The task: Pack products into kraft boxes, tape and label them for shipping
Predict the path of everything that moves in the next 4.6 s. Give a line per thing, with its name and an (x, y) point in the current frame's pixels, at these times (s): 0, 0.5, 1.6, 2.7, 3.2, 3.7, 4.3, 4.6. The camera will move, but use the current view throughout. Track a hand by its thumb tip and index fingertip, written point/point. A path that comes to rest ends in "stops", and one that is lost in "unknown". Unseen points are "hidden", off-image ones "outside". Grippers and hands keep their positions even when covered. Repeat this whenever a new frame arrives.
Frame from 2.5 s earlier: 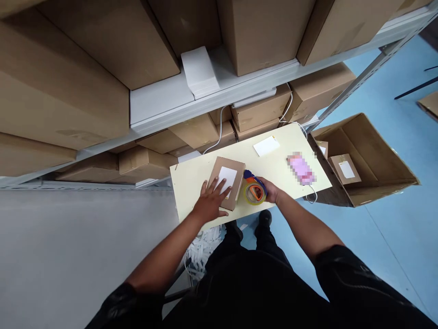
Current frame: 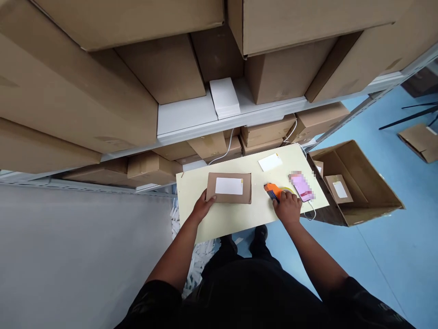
small kraft box with white label: (229, 187) (232, 193) (235, 198) (237, 203) stops
white shipping label: (270, 162) (270, 162) (270, 162) (269, 159) (272, 157) (283, 153) (307, 155) (304, 148)
left hand: (215, 196)/(211, 188) (219, 210)/(215, 202) (211, 198)/(207, 203) (266, 166)/(264, 165) (269, 157)/(271, 158) (278, 154)/(277, 148) (276, 160)/(275, 152) (289, 138)/(288, 149)
right hand: (274, 200)/(278, 195) (250, 202)/(252, 196) (256, 190)/(258, 198) (308, 185)/(303, 189) (294, 176)/(291, 177) (290, 148)/(288, 151) (315, 152)/(315, 158) (320, 156)/(316, 154)

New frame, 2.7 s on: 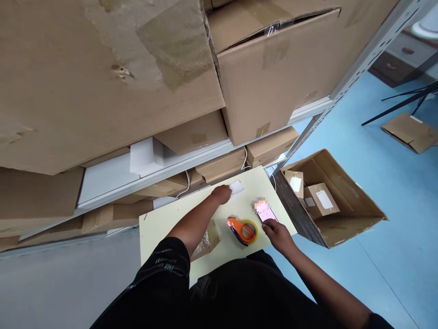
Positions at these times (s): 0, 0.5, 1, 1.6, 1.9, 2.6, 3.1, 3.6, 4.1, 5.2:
white shipping label: (235, 188) (234, 189) (246, 181) (269, 182) (250, 188) (128, 284) outside outside outside outside
left hand: (230, 199)/(229, 197) (228, 191)/(231, 192) (239, 186)/(238, 178) (239, 191)/(240, 181) (230, 181)/(236, 189) (72, 327)/(99, 314) outside outside outside unknown
right hand: (263, 225)/(262, 227) (252, 212)/(252, 211) (249, 179)/(250, 180) (274, 181)/(275, 186) (262, 200)/(256, 198) (160, 302)/(155, 284) outside outside outside outside

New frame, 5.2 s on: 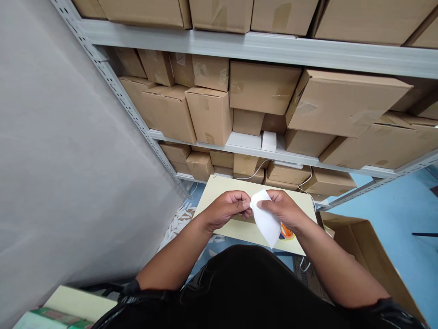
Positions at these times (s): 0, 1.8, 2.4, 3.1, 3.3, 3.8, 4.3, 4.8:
small kraft box with white label: (244, 217) (244, 217) (244, 217) (243, 209) (242, 209) (245, 202) (312, 226) (384, 286)
white shipping label: (266, 218) (230, 198) (224, 205) (245, 203) (244, 203) (249, 198) (328, 231) (408, 288)
left hand: (252, 203)/(249, 209) (152, 231)/(150, 232) (215, 198)/(214, 203) (236, 202)/(234, 206) (234, 201)/(231, 201) (237, 197)/(235, 193) (300, 205)/(299, 197) (355, 225)/(345, 222)
right hand: (258, 204)/(256, 205) (240, 201)/(242, 203) (239, 202)/(240, 203) (256, 202)/(253, 201) (256, 202)/(255, 198) (266, 200)/(271, 200) (352, 249)/(342, 246) outside/(426, 317)

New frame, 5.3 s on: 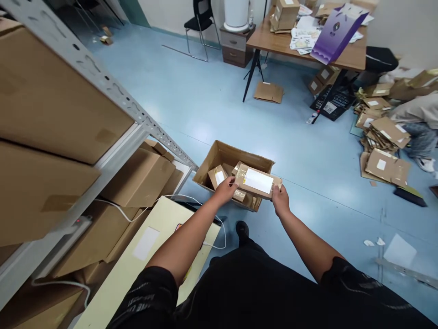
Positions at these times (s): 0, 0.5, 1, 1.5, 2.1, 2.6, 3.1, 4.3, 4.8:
small kraft box with white label: (257, 181) (251, 183) (252, 194) stops
left hand: (238, 184)/(238, 180) (236, 184)/(235, 178) (184, 220)/(185, 217) outside outside outside outside outside unknown
right hand: (275, 185)/(274, 182) (269, 182)/(272, 182) (257, 203)/(258, 203) (231, 224)/(232, 221) (195, 286)/(199, 284) outside outside outside unknown

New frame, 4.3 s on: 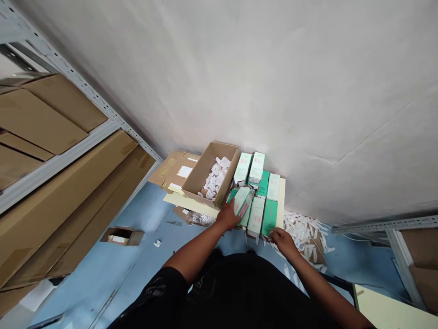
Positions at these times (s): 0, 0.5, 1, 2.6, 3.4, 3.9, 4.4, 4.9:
green and white product carton: (241, 201) (242, 205) (274, 246) outside outside outside outside outside
left hand: (239, 218)/(233, 198) (227, 218)/(230, 194) (254, 258)/(271, 229) outside outside outside outside outside
right hand: (271, 231)/(269, 236) (249, 207)/(247, 209) (301, 253)/(309, 243) outside outside outside outside outside

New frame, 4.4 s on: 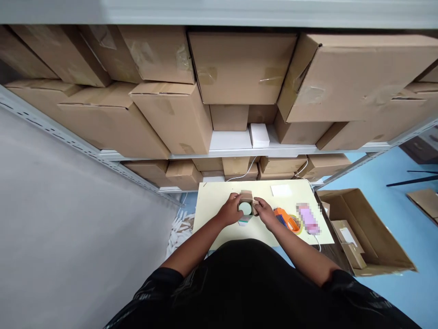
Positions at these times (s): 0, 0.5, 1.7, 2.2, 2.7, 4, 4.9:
green and white product carton: (246, 211) (250, 211) (244, 220) (243, 213) (242, 214) hidden hidden
mint green bottle: (245, 208) (247, 210) (238, 203) (216, 210) (211, 205) (244, 212) (226, 218)
left hand: (240, 212)/(245, 196) (251, 217)/(246, 207) (237, 209)/(233, 197) (204, 213)/(199, 204) (192, 214)/(196, 203) (238, 233)/(244, 212) (209, 227)/(226, 223)
right hand: (255, 204)/(253, 197) (253, 208)/(249, 201) (245, 223)/(245, 200) (247, 223)/(244, 206) (247, 226)/(248, 206) (243, 212)/(243, 197) (231, 214)/(229, 203)

